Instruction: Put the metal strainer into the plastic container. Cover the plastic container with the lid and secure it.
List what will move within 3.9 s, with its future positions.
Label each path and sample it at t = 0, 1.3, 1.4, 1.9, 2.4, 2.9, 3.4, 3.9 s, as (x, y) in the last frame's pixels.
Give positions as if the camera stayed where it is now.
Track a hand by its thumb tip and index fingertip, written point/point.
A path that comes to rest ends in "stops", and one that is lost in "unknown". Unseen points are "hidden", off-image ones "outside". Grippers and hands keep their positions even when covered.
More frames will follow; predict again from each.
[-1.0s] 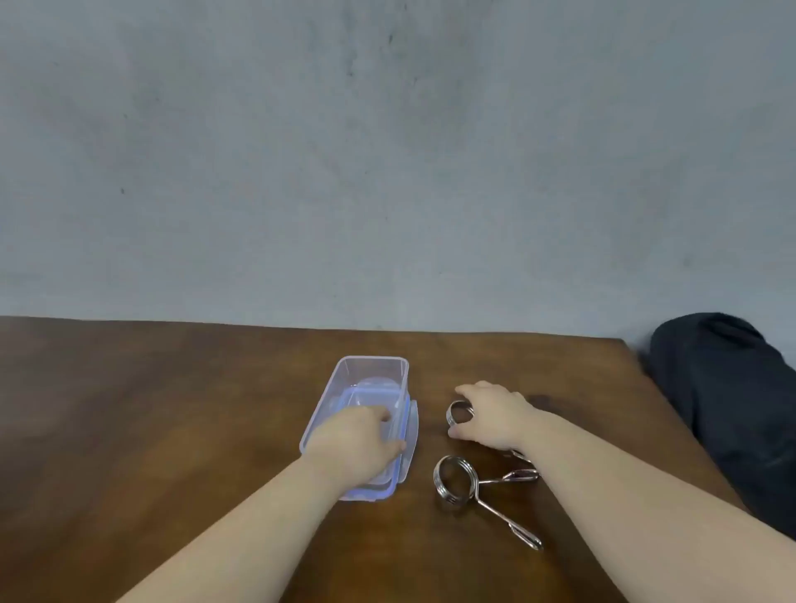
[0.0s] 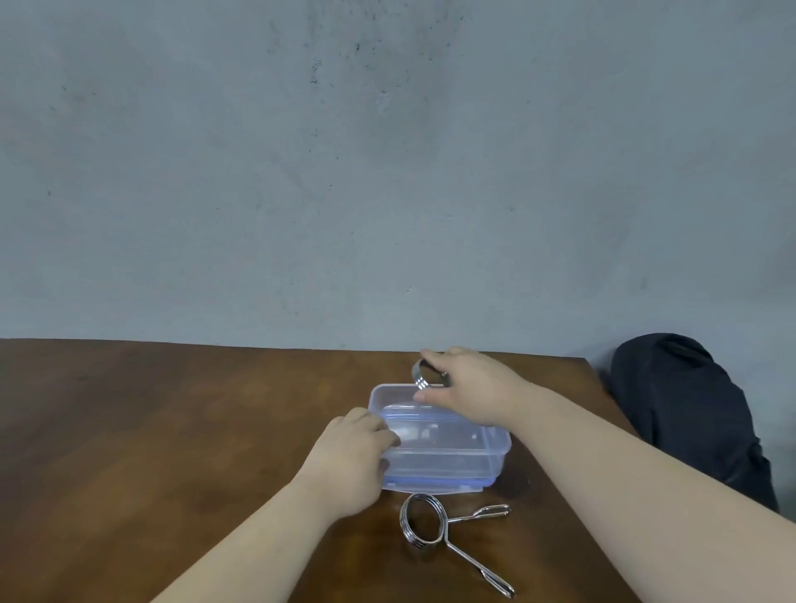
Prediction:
clear plastic container: (440, 438) (427, 433) (427, 433) (427, 433) (427, 433) (426, 431) (459, 407) (461, 427)
clear lid with blue rim: (438, 455) (424, 458) (424, 458) (424, 458) (424, 458) (425, 457) (421, 456) (328, 458)
coiled metal strainer clip: (450, 383) (407, 433) (407, 433) (407, 433) (407, 433) (407, 433) (428, 407) (430, 423)
coiled metal strainer clip: (446, 531) (437, 527) (437, 525) (432, 429) (428, 431) (426, 431) (457, 408) (458, 426)
left hand: (382, 457)/(399, 433) (386, 484)/(377, 435) (383, 484)/(375, 437) (380, 481)/(377, 446) (375, 479)/(380, 445) (384, 481)/(360, 464) (380, 507)/(377, 505) (242, 447)/(252, 456)
right hand: (415, 391)/(421, 346) (410, 556)/(422, 492) (410, 551)/(420, 492) (394, 434)/(393, 378) (415, 445)/(415, 421) (415, 470)/(437, 462) (463, 434)/(479, 440) (466, 444)/(480, 456)

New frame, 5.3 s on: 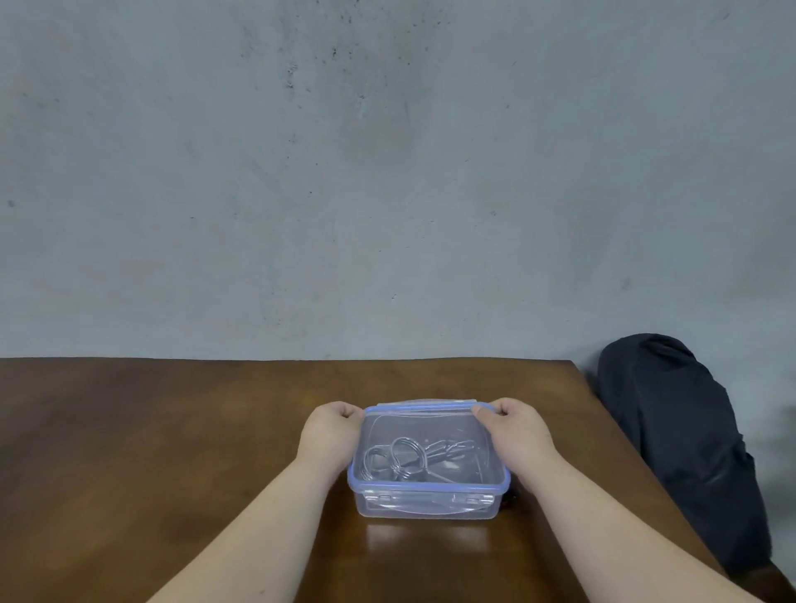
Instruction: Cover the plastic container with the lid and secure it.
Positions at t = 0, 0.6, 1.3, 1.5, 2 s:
clear lid with blue rim: (428, 445) (427, 450) (428, 454) (428, 453) (428, 464)
left hand: (358, 416)/(372, 425) (352, 422)/(366, 430) (372, 428)/(378, 400) (408, 448)/(405, 409) (397, 520)/(413, 412)
right hand: (477, 405)/(491, 428) (482, 413)/(487, 429) (477, 428)/(459, 405) (453, 432)/(448, 401) (465, 522)/(431, 418)

